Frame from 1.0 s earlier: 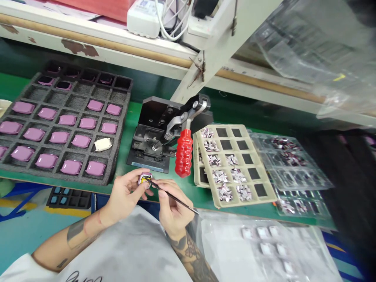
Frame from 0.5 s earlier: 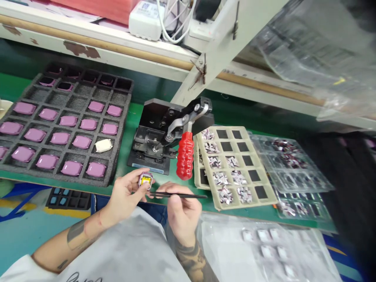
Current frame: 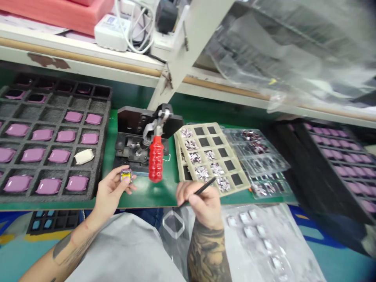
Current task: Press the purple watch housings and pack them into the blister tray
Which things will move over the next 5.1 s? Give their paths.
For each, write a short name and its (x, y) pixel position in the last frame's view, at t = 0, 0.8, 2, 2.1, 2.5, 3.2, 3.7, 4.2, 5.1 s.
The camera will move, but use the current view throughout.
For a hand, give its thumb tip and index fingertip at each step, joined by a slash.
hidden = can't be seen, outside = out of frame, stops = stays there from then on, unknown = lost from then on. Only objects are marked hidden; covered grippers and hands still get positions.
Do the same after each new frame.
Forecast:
purple watch housing: (126, 175) (124, 183) (131, 184) (132, 184) (144, 189) (141, 194) (161, 210) (172, 215) (165, 208)
black tweezers: (199, 191) (163, 176) stops
purple watch back cover: hidden hidden hidden hidden hidden hidden hidden (260, 266) (206, 214)
left hand: (130, 176)/(129, 167) (131, 184)/(128, 179) (133, 188)/(133, 180) (134, 188)/(132, 178) (146, 189)/(149, 185) (145, 196)/(146, 192) (160, 211)/(165, 208) (173, 220)/(176, 209) (165, 210)/(163, 202)
right hand: (185, 187)/(181, 192) (201, 159)/(199, 160) (210, 159)/(200, 155) (219, 161)/(208, 158) (164, 186)/(163, 179) (150, 194)/(146, 192) (169, 218)/(177, 210) (257, 264)/(250, 255) (209, 213)/(208, 205)

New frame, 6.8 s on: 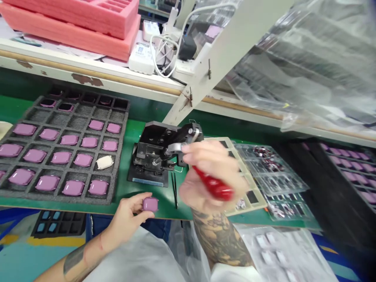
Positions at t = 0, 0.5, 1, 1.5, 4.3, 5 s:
purple watch housing: (150, 204) (147, 202) (149, 172) hidden hidden hidden
purple watch housing: hidden (148, 166) (161, 181) (167, 184) (78, 122) (78, 122)
purple watch housing: (66, 107) (66, 107) (66, 107) (66, 107) (123, 205) (153, 190)
black tweezers: (175, 190) (175, 190) hidden hidden (180, 200) (181, 198)
red toggle press lever: (213, 183) (216, 89) stops
left hand: (156, 211)/(153, 194) (147, 208)/(150, 195) (146, 178)/(150, 168) (152, 182)/(153, 167) (122, 214)/(125, 187) (156, 193)/(154, 180)
right hand: (187, 160)/(179, 145) (154, 179)/(149, 167) (165, 187)/(161, 172) (171, 192)/(171, 176) (184, 195)/(181, 185) (168, 193)/(166, 191)

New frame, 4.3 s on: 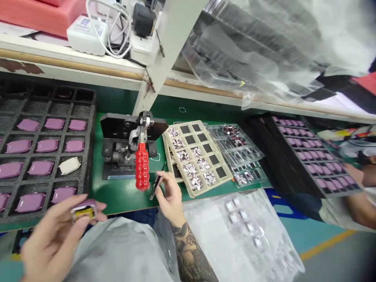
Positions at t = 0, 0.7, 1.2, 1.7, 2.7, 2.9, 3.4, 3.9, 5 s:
purple watch housing: (84, 211) (125, 186) (125, 182) (122, 183) (129, 188) (131, 190) (126, 198) (150, 208) (159, 222)
black tweezers: (156, 188) (154, 188) (165, 182) hidden hidden hidden hidden (151, 169) (151, 169)
left hand: (88, 220)/(86, 191) (129, 188)/(128, 174) (129, 185)/(128, 173) (124, 186)/(121, 172) (132, 189)/(133, 188) (134, 190)/(136, 191) (134, 198)/(134, 200) (149, 209)/(149, 207) (159, 222)/(160, 213)
right hand: (159, 183)/(156, 173) (141, 185)/(138, 184) (155, 181)/(152, 178) (174, 159)/(171, 152) (171, 158)/(165, 154) (140, 184)/(140, 183) (133, 196)/(132, 193) (157, 218)/(168, 202) (192, 206)/(190, 194)

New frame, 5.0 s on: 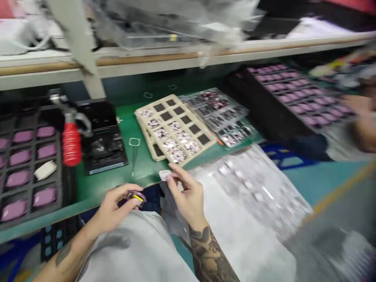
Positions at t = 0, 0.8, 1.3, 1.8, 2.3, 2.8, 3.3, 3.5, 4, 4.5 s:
purple watch housing: hidden hidden hidden hidden (115, 154) (120, 160) (136, 167) (133, 168) stops
purple watch housing: (136, 197) (98, 183) (99, 181) (115, 194) (104, 184) (101, 175) hidden hidden hidden hidden
red toggle press lever: (72, 144) (72, 144) (72, 144) (75, 100) (80, 41) stops
purple watch back cover: (165, 175) (98, 182) hidden hidden hidden hidden hidden hidden hidden hidden
left hand: (138, 198)/(141, 191) (93, 183)/(102, 175) (98, 182)/(105, 175) (117, 204)/(117, 188) (104, 191)/(105, 179) (100, 185)/(100, 170) (108, 167)/(111, 158) (111, 170)/(110, 157) (115, 171)/(113, 157) (115, 173)/(112, 159)
right hand: (170, 176)/(168, 166) (101, 186)/(98, 173) (105, 173)/(106, 171) unknown

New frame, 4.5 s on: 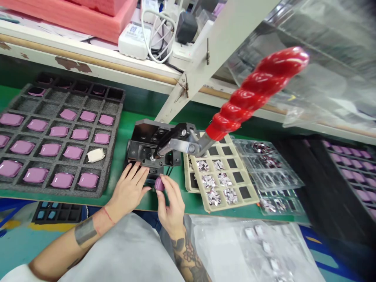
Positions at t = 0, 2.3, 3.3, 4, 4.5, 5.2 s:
purple watch housing: (159, 185) (45, 110) (45, 110) (45, 110) (45, 110) hidden
purple watch housing: (36, 92) hidden (148, 191) (148, 188) (149, 190) (150, 190)
black tweezers: (169, 171) (169, 171) (192, 193) (175, 199) (173, 193) (189, 212)
right hand: (160, 190)/(160, 176) (173, 190)/(167, 183) (190, 185)/(186, 187) (163, 193)/(164, 191) (164, 192)/(163, 191) (187, 211)/(182, 212)

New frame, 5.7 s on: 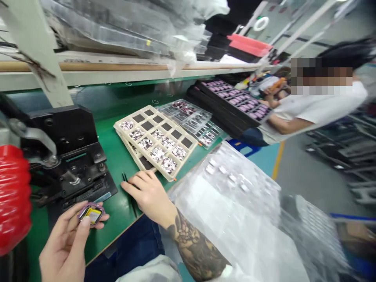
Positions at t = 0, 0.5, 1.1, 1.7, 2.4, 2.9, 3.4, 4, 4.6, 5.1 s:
purple watch housing: (92, 214) (96, 218) (104, 219) (105, 218) (96, 226) hidden hidden (96, 216) (90, 214) (94, 213)
black tweezers: (130, 196) (123, 189) stops
purple watch back cover: hidden hidden hidden hidden hidden (234, 168) (225, 170) (103, 221) (106, 210) (106, 204)
left hand: (91, 212)/(85, 201) (102, 219)/(94, 209) (108, 221)/(110, 214) (109, 218)/(114, 220) (102, 224)/(104, 226) unknown
right hand: (130, 189)/(120, 186) (173, 144)/(168, 141) (159, 176)/(157, 169) (107, 212)/(107, 216) (99, 243)/(97, 212) (228, 165)/(228, 164) (223, 171)/(224, 163) (112, 211)/(97, 210) (109, 212)/(98, 195) (113, 209)/(105, 195)

